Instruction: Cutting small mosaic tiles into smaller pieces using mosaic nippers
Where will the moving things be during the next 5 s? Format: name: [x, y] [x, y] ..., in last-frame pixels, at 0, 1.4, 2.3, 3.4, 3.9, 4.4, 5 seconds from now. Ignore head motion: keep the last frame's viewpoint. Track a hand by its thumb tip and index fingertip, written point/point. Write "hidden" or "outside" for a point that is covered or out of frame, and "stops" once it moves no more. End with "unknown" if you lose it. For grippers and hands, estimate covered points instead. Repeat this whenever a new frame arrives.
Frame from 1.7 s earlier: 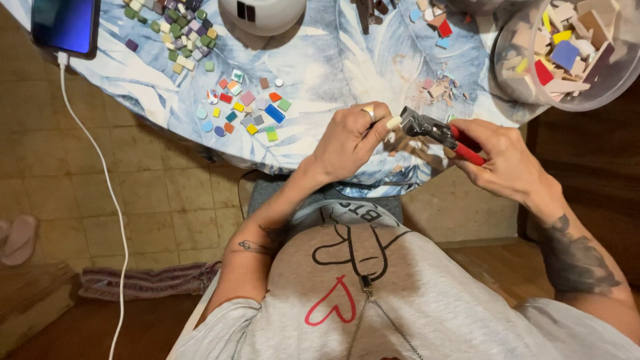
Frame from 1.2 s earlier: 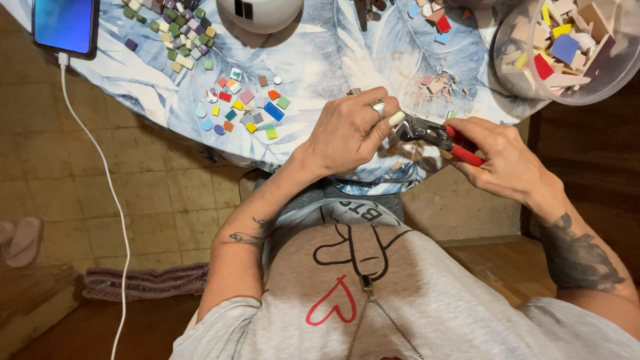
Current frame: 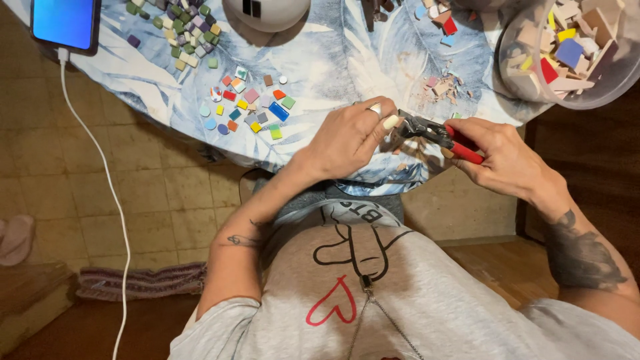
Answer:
red-handled mosaic nippers: [440, 136] [440, 137] [443, 137] [471, 93] [512, 91] [484, 103] [464, 111]
left hand: [394, 120]/[386, 128] [397, 122]/[382, 144] [399, 124]/[390, 144] [272, 100]/[248, 86] unknown
right hand: [455, 156]/[444, 128] [454, 159]/[444, 123] [468, 156]/[455, 144] [453, 116]/[452, 92] [445, 107]/[445, 78] [468, 79]/[463, 66] [448, 132]/[451, 111]

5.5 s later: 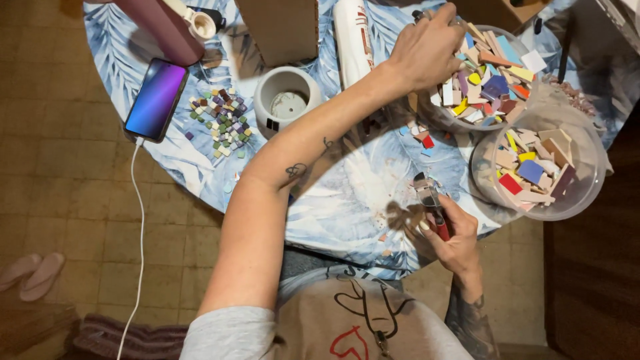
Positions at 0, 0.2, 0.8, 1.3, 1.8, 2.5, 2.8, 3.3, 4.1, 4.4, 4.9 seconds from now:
red-handled mosaic nippers: [432, 205] [434, 206] [434, 201] [432, 200] [435, 197] [438, 196] [439, 196] [434, 197] [417, 208] stops
light blue rectangular tile: hidden hidden hidden hidden [265, 164] [252, 172] [223, 204] [259, 211] stops
left hand: [460, 57]/[449, 47] [450, 61]/[443, 55] [423, 107]/[435, 78] [332, 190]/[330, 175] [269, 176]/[261, 156] [260, 182]/[248, 163] [230, 208]/[217, 197] [252, 231]/[207, 212] [412, 101]/[427, 90] [450, 71]/[458, 62] [453, 73]/[462, 70]
right hand: [421, 224]/[428, 195] [423, 224]/[427, 199] [422, 224]/[426, 201] [420, 222]/[426, 200] [424, 221]/[426, 198] [424, 220]/[427, 200] [424, 218]/[428, 201] [417, 217]/[423, 202] [412, 224]/[417, 197] stops

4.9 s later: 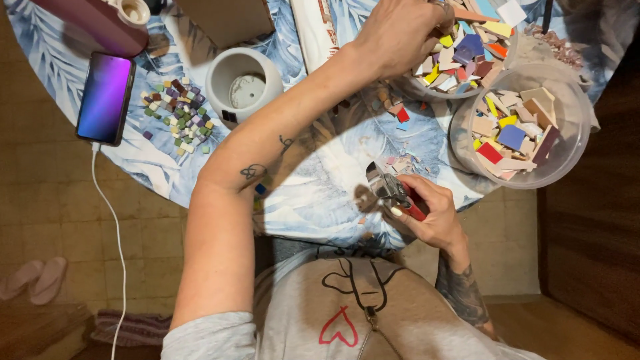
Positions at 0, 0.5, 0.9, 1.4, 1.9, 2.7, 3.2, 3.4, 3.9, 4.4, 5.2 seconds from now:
red-handled mosaic nippers: [395, 191] [404, 187] [418, 175] [408, 181] [412, 184] [418, 195] [414, 198] [415, 199] [424, 203] stops
yellow tile piece: hidden hidden [361, 148] [371, 168] [377, 170] [381, 182] [377, 186] [376, 189] [385, 193] [390, 189] [384, 196]
left hand: [429, 37]/[439, 33] [423, 41]/[438, 29] [354, 139]/[358, 134] [363, 164]/[364, 157] [367, 163]/[370, 157] [371, 181]/[379, 182] [368, 183]/[373, 189] [367, 184]/[374, 192] [375, 188]/[383, 196] [379, 188]/[381, 194] [376, 196]/[375, 201]
right hand: [393, 210]/[396, 179] [397, 207]/[400, 176] [411, 200]/[412, 180] [408, 206]/[415, 174] [410, 209]/[416, 175] [421, 221]/[421, 191] [417, 223]/[419, 190] [419, 225]/[420, 192] [433, 228]/[428, 206] [426, 231]/[428, 198] [422, 230]/[425, 197]

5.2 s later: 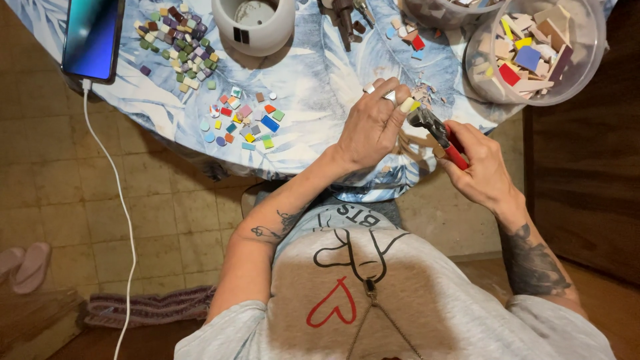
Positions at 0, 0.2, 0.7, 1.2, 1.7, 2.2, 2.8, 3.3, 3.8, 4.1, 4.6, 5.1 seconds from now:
yellow tile piece: [414, 106] [414, 106] [414, 109] [414, 115] [409, 118] [410, 113] [413, 114] [415, 118] [416, 118] [416, 118] [412, 121] [409, 123]
left hand: [407, 104]/[403, 115] [407, 104]/[401, 116] [404, 108]/[403, 122] [404, 113]/[407, 120] [398, 117]/[382, 123] [403, 111]/[401, 115] [403, 114]/[407, 105] [407, 117]/[402, 123] [409, 117]/[403, 128] [410, 116]/[392, 134] [400, 120]/[396, 127] [401, 121]/[403, 122]
right hand: [440, 159]/[443, 124] [441, 159]/[443, 125] [442, 157]/[442, 137] [444, 163]/[445, 130] [452, 160]/[446, 128] [451, 159]/[446, 132] [452, 161]/[447, 130] [448, 159]/[447, 139] [452, 159]/[450, 144] [450, 158]/[447, 132] [449, 159]/[446, 124] [455, 160]/[449, 127]

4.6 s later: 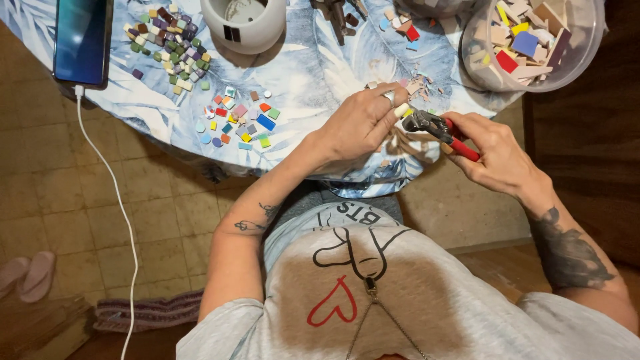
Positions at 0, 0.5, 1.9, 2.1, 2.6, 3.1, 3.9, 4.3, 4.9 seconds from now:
left hand: [396, 112]/[392, 120] [397, 113]/[399, 114] [403, 107]/[408, 110] [403, 108]/[407, 103] [408, 106]/[393, 126] [396, 114]/[396, 116] [394, 112]/[393, 121] [391, 112]/[387, 124] [398, 113]/[391, 126]
right hand: [448, 149]/[443, 115] [453, 150]/[446, 117] [450, 149]/[447, 123] [453, 152]/[447, 122] [453, 148]/[451, 137] [451, 151]/[446, 119] [450, 151]/[442, 125] [450, 155]/[440, 121] [454, 152]/[447, 135]

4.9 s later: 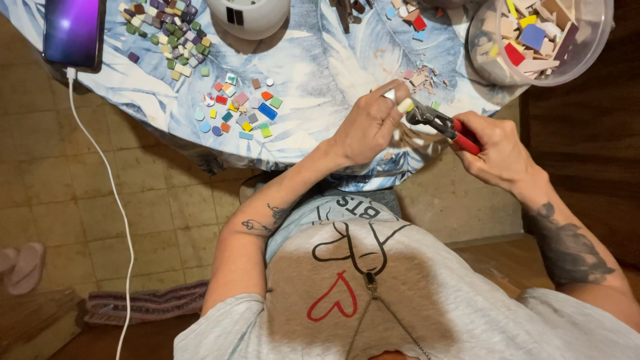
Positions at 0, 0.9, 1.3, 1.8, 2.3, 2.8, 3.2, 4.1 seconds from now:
yellow tile piece: [410, 107] [417, 113] [416, 111] [413, 113] [414, 113] [418, 118] [415, 114] [413, 115]

